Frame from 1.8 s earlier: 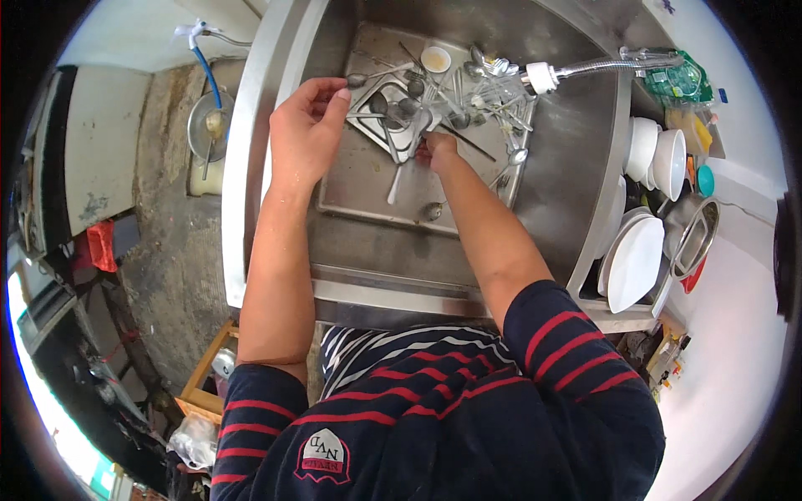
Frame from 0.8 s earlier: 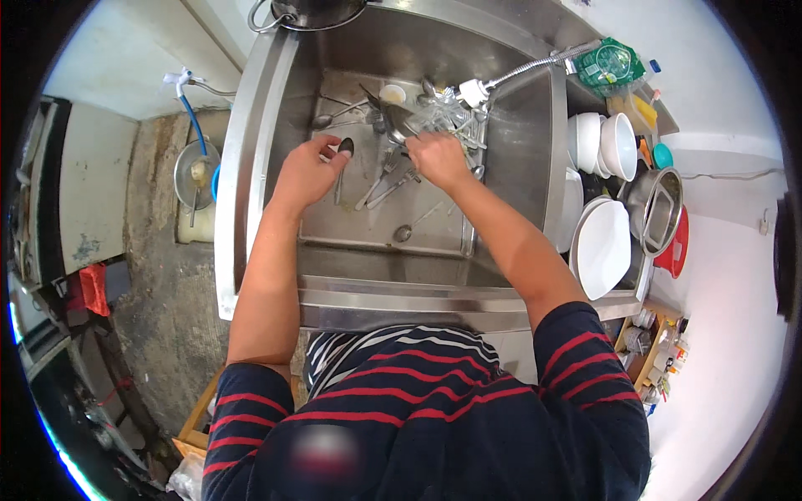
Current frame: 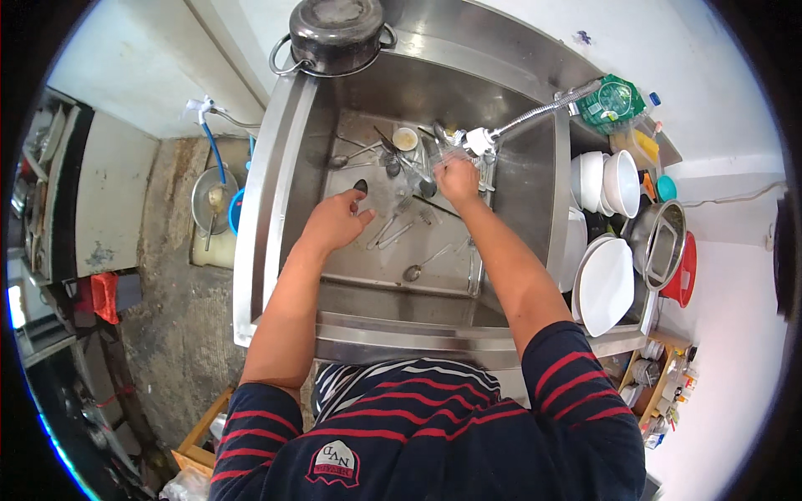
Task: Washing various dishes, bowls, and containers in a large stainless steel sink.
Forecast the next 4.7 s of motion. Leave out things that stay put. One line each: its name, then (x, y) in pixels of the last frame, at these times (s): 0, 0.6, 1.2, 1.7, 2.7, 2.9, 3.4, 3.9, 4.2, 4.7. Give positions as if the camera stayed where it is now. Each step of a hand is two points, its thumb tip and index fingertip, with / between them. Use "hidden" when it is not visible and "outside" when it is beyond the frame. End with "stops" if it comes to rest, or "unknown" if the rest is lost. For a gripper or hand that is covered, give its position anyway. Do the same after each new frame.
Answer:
square stainless steel lid: (430, 163) (425, 180) (398, 212) (374, 210) (363, 235) (362, 235) (361, 238) (356, 243) stops
clear plastic sponge container: (640, 147) (640, 147) (640, 147) (640, 147) (645, 143) (668, 142) (600, 211) (434, 202) (430, 183) (439, 245)
yellow sponge: (648, 144) (648, 144) (648, 144) (648, 144) (652, 145) (677, 147) (621, 212) (439, 199) (434, 180) (443, 243)
left hand: (371, 211)/(361, 194) (371, 209)/(359, 193) (377, 206)/(380, 201) (356, 207)/(356, 197) (344, 231)/(342, 223) (344, 230)/(341, 222) (346, 229)/(346, 221) (341, 235)/(337, 226) stops
right hand: (438, 162)/(443, 161) (453, 180)/(458, 181) (428, 205)/(422, 209) (474, 190)/(476, 185) (657, 154)/(656, 157) (681, 160)/(678, 163) (633, 218)/(625, 219) (460, 198)/(468, 187) (452, 183)/(459, 174) (457, 239)/(468, 225)

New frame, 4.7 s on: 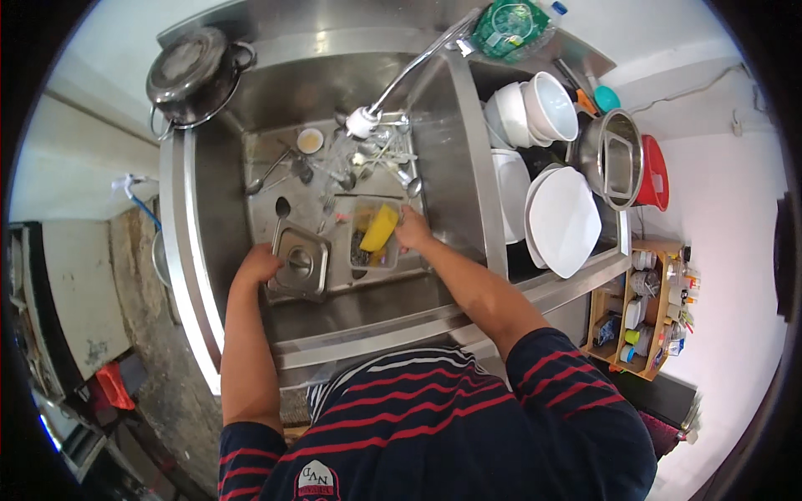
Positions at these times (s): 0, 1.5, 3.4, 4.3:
square stainless steel lid: (299, 262) (298, 258) (315, 247) (309, 250)
green dish soap pouch: hidden (512, 102) (407, 245) (401, 246)
left hand: (279, 262)/(276, 253) (273, 259)/(270, 253) (285, 262)/(276, 262) (382, 252)/(385, 264)
right hand: (393, 221)/(401, 202) (535, 107)/(531, 109) (412, 226)/(420, 224) (411, 226)/(418, 226)

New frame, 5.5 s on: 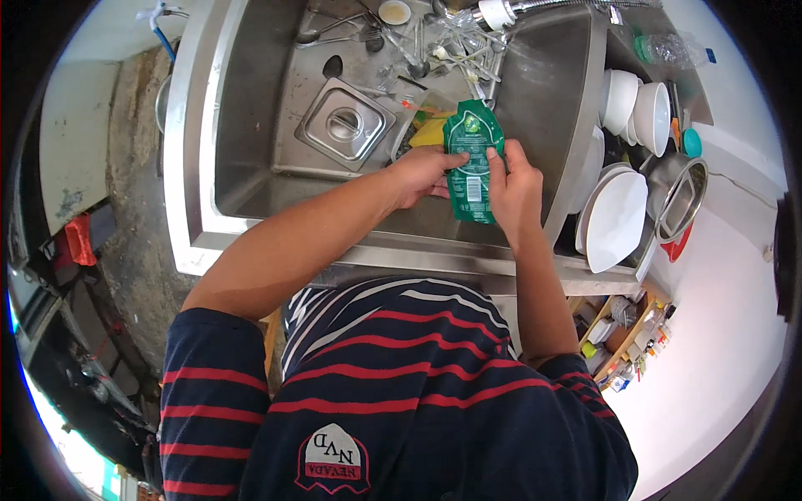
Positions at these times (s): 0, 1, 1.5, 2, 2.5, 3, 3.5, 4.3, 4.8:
clear plastic sponge container: (426, 129) (426, 129) (426, 129) (426, 129) (426, 129) (431, 106) (411, 68) (416, 67) (417, 69)
green dish soap pouch: (474, 162) (589, 136) (652, 34) (660, 43) stops
yellow sponge: (429, 133) (429, 133) (429, 133) (429, 133) (429, 133) (436, 102) (417, 69) stops
left hand: (468, 152)/(471, 160) (400, 159)/(391, 133) (396, 153)/(389, 130) (424, 96)/(416, 63) (394, 87)/(392, 57) (348, 77)/(333, 57) (346, 69)/(332, 53) (352, 76)/(336, 60) (353, 81)/(335, 64)
right hand: (493, 149)/(498, 155) (597, 161)/(591, 153) (657, 41)/(655, 44) (650, 53)/(671, 68) (468, 145)/(473, 143) (446, 127)/(447, 134) (425, 92)/(427, 103) (431, 89)/(431, 98) (432, 90)/(432, 99)

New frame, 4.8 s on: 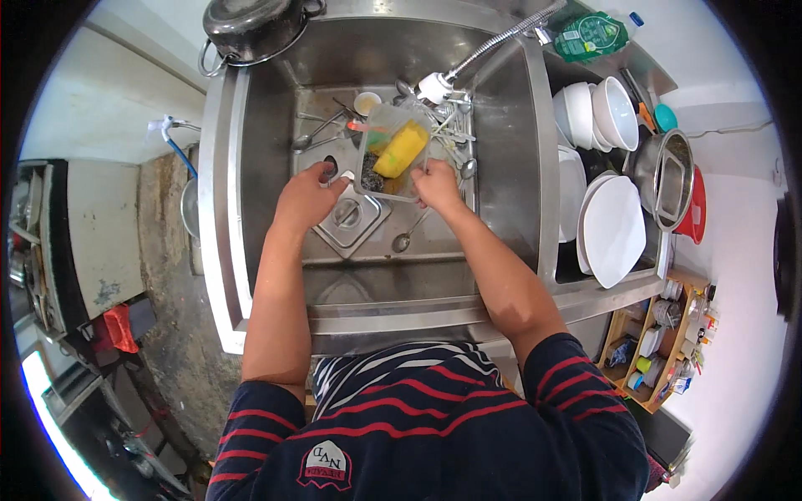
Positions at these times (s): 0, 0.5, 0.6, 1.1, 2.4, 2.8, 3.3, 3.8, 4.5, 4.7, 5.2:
clear plastic sponge container: (395, 153) (399, 148) (395, 149) (400, 148) (401, 153) (399, 153) (380, 85) outside stops
yellow sponge: (401, 149) (405, 147) (401, 145) (400, 145) (402, 147) (397, 146) (390, 76) outside outside stops
left hand: (343, 178)/(327, 165) (345, 176)/(329, 162) (344, 177)/(328, 163) (345, 176)/(329, 163) (345, 177)/(332, 163) (336, 167)/(324, 155) (266, 138)/(271, 139) (305, 140)/(304, 142) (310, 142)/(307, 141) stops
right hand: (413, 167)/(416, 175) (418, 163)/(420, 172) (419, 163)/(421, 172) (419, 164)/(421, 170) (423, 169)/(422, 174) (421, 168)/(426, 171) (417, 110)/(413, 116) (442, 6)/(441, 9) (385, 119)/(381, 122) (402, 102)/(397, 111) (396, 165)/(398, 171)

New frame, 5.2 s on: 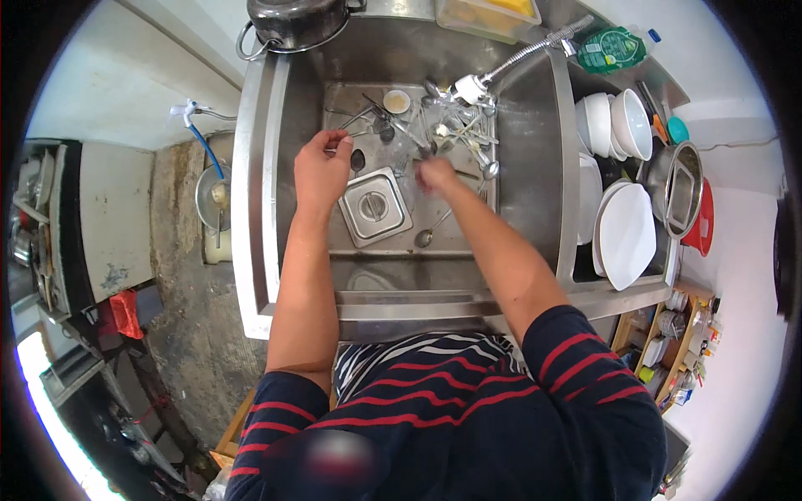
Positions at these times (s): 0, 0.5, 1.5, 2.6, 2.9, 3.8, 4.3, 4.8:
square stainless steel lid: (373, 207) (373, 207) (373, 207) (373, 207) (373, 207) (377, 205) (415, 128) (404, 120)
left hand: (356, 132)/(351, 129) (375, 160)/(364, 146) (368, 168)/(358, 151) (369, 165)/(355, 147) (371, 169)/(360, 153) (365, 144)/(354, 135) (356, 134)/(347, 130) (359, 133)/(350, 129)
right hand: (423, 164)/(425, 171) (450, 194)/(453, 181) (480, 172)/(490, 158) (471, 176)/(478, 165) (432, 183)/(432, 189) (403, 202)/(411, 207) (439, 135)/(441, 140) (423, 121)/(433, 122)

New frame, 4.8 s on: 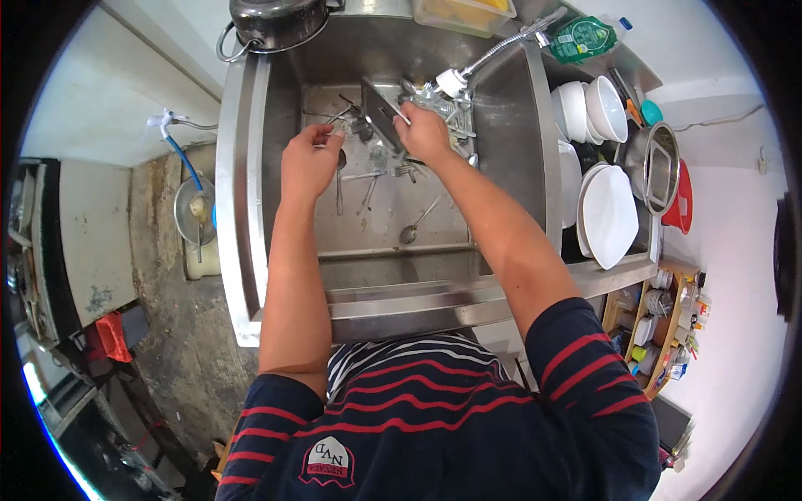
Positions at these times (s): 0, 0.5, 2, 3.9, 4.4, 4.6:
square stainless steel lid: (383, 115) (428, 160) (438, 164) hidden hidden hidden
white squarish plate: (609, 217) (609, 217) (609, 217) (502, 213) (426, 205) (420, 209)
yellow sponge: (486, 4) (486, 4) (486, 4) (486, 4) (486, 4) outside
left hand: (340, 129)/(329, 126) (349, 134)/(337, 128) (410, 159)/(403, 161) (457, 203)/(459, 202) (389, 234)/(384, 220) (388, 238)/(383, 223)
right hand: (401, 116)/(411, 116) (432, 187)/(433, 186) (529, 39)/(539, 35) (567, 214)/(559, 207) outside (468, 4)/outside

